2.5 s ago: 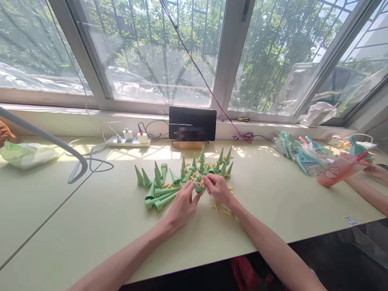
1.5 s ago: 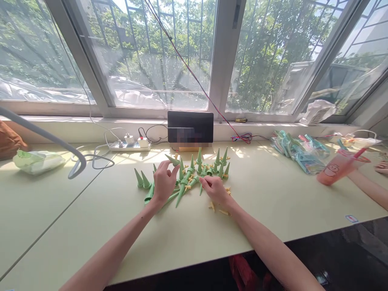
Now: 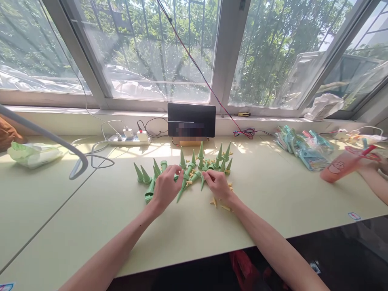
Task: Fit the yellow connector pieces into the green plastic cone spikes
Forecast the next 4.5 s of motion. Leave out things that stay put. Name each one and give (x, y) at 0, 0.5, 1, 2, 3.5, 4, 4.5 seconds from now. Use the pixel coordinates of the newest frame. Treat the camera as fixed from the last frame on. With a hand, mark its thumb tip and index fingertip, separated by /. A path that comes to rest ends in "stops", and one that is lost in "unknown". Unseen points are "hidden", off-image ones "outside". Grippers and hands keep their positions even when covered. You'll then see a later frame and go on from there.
left hand: (182, 173)/(182, 175) (191, 185)/(190, 186) (190, 185)/(193, 187) (196, 186)/(199, 188) (203, 206)/(200, 214) stops
right hand: (204, 173)/(209, 184) (202, 178)/(199, 172) (204, 177)/(201, 175) (223, 164)/(220, 164) (210, 197)/(211, 198) (212, 188)/(210, 191) (185, 177)/(179, 180)

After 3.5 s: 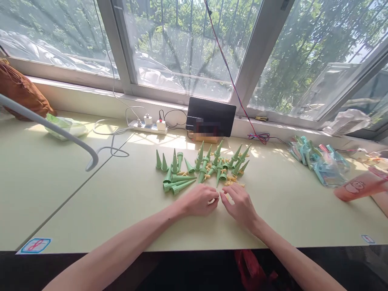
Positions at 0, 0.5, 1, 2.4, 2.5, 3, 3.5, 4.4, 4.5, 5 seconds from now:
green plastic cone spike: (189, 167) (189, 167) (189, 167) (189, 167) (190, 165) (212, 167) (209, 171) (209, 170) (209, 170) (211, 173)
left hand: (215, 200)/(211, 207) (215, 202)/(210, 208) (215, 200)/(209, 206) (216, 199)/(210, 206) (216, 199)/(210, 205) (213, 179)/(208, 188) (214, 181)/(209, 176) (212, 180)/(207, 174) (212, 180)/(208, 175) (214, 182)/(209, 177)
right hand: (222, 193)/(222, 194) (224, 185)/(221, 187) (199, 169)/(192, 172) (199, 168)/(197, 172) (201, 168)/(198, 171) (218, 173)/(218, 174) (214, 180)/(214, 181) (229, 171)/(226, 171) (231, 172)/(228, 172) (231, 176)/(230, 176)

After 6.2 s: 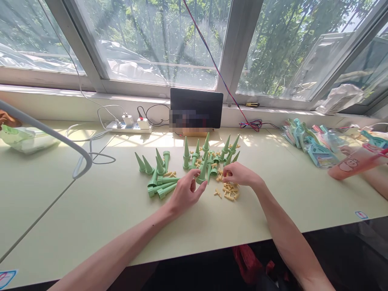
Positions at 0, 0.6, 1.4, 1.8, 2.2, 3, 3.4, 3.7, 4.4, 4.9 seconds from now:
small yellow connector piece: (223, 179) (213, 167) (206, 170) (205, 172) (205, 172) (211, 179) stops
right hand: (224, 180)/(226, 181) (215, 168)/(219, 171) (207, 170)/(205, 172) (207, 169)/(206, 175) (208, 168)/(207, 175) (210, 167)/(209, 174) stops

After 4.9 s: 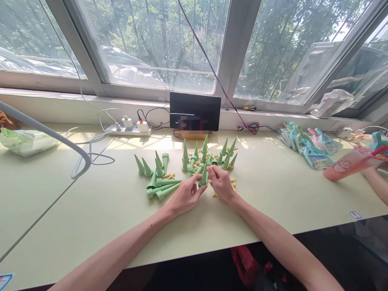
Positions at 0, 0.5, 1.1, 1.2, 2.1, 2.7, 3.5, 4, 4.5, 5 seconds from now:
green plastic cone spike: (204, 178) (203, 177) (204, 178) (204, 179) (205, 180) (203, 175) (200, 167) (201, 169) (201, 170) (201, 172)
small yellow connector piece: (209, 181) (208, 180) (209, 181) (209, 181) (209, 182) (208, 179) (202, 176) (201, 177) stops
left hand: (205, 187)/(204, 182) (206, 186)/(203, 182) (205, 186)/(206, 179) (205, 187)/(206, 179) (206, 189)/(206, 181) (203, 184)/(203, 176) (196, 174)/(199, 170) (194, 172)/(200, 171) (205, 182)/(200, 171) (204, 182)/(200, 174)
right hand: (209, 169)/(207, 176) (209, 169)/(205, 175) (210, 169)/(208, 178) (210, 169)/(208, 178) (210, 169)/(206, 176) (209, 169)/(207, 174) (205, 172)/(207, 181) (203, 173)/(206, 185) (202, 175)/(209, 185) (202, 176)/(210, 184)

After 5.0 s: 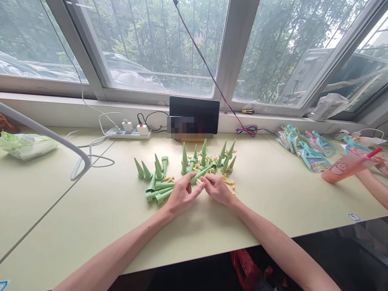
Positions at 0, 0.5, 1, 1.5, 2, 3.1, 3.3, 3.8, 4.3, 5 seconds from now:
right hand: (201, 179)/(209, 187) (202, 179)/(209, 188) (201, 179)/(209, 188) (201, 179)/(209, 189) (201, 179)/(206, 187) (199, 180)/(198, 177) stops

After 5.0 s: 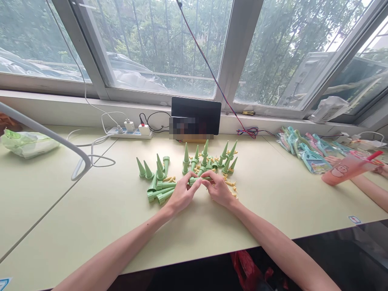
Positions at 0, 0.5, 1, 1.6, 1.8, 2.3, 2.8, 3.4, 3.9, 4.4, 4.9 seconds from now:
left hand: (202, 179)/(199, 182) (202, 179)/(199, 183) (201, 179)/(199, 183) (202, 180)/(199, 182) (203, 182)/(199, 181) (204, 187)/(201, 182) (204, 188)/(202, 181) stops

